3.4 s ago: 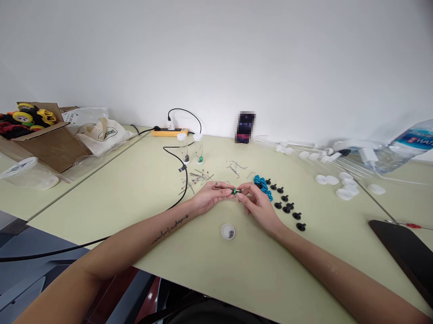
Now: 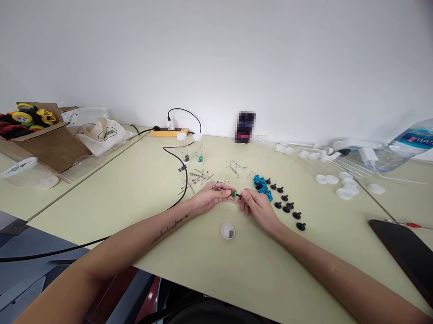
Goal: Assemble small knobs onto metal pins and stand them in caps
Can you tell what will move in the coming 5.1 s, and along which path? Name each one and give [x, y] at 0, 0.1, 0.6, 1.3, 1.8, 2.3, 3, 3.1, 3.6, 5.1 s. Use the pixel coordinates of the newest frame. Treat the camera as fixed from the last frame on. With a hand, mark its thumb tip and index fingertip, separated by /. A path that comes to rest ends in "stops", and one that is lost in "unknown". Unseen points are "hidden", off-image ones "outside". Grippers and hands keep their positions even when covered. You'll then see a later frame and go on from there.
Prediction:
right hand: [244, 192]/[242, 206] [246, 190]/[241, 200] [242, 193]/[241, 205] [242, 194]/[243, 207] [242, 194]/[243, 207] [239, 197]/[240, 198] [240, 196]/[240, 202] [239, 198]/[241, 197] [241, 195]/[240, 201] [243, 192]/[239, 202]

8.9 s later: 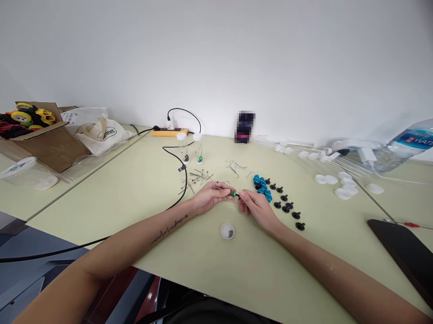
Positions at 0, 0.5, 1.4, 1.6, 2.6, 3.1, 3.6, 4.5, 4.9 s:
right hand: [242, 193]/[242, 207] [241, 193]/[242, 207] [240, 195]/[241, 205] [238, 196]/[240, 200] [239, 195]/[241, 203] [239, 195]/[241, 205] [238, 200]/[241, 198] [237, 197]/[240, 197] [241, 194]/[241, 206]

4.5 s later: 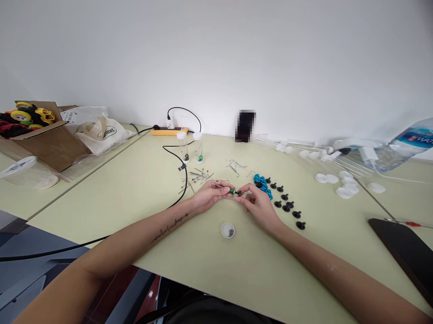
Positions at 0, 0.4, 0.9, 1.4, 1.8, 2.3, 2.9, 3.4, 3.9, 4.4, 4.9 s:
right hand: [238, 197]/[240, 196] [241, 193]/[241, 205] [240, 194]/[241, 203] [240, 194]/[242, 203] [240, 194]/[241, 204] [239, 199]/[239, 196] [238, 196]/[239, 198] [238, 198]/[240, 196] [238, 198]/[241, 197] [238, 196]/[241, 200] [239, 195]/[240, 203]

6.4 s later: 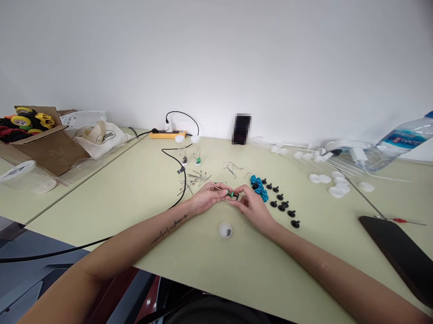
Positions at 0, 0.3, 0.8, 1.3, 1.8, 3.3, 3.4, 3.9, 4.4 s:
right hand: [233, 201]/[235, 196] [235, 197]/[235, 194] [236, 197]/[236, 194] [237, 195]/[234, 193] [237, 196]/[236, 195] [235, 198]/[237, 197] [235, 198]/[237, 198] [236, 198]/[237, 198] [251, 138]/[239, 131]

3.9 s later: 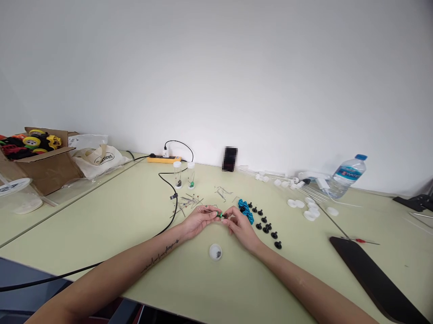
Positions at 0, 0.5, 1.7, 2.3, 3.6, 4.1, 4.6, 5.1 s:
right hand: [225, 218]/[226, 219] [237, 166]/[227, 159] [229, 210]/[223, 210] [225, 213]/[224, 213] [226, 210]/[225, 221] [226, 209]/[225, 222] [225, 211]/[225, 220] [228, 208]/[224, 222]

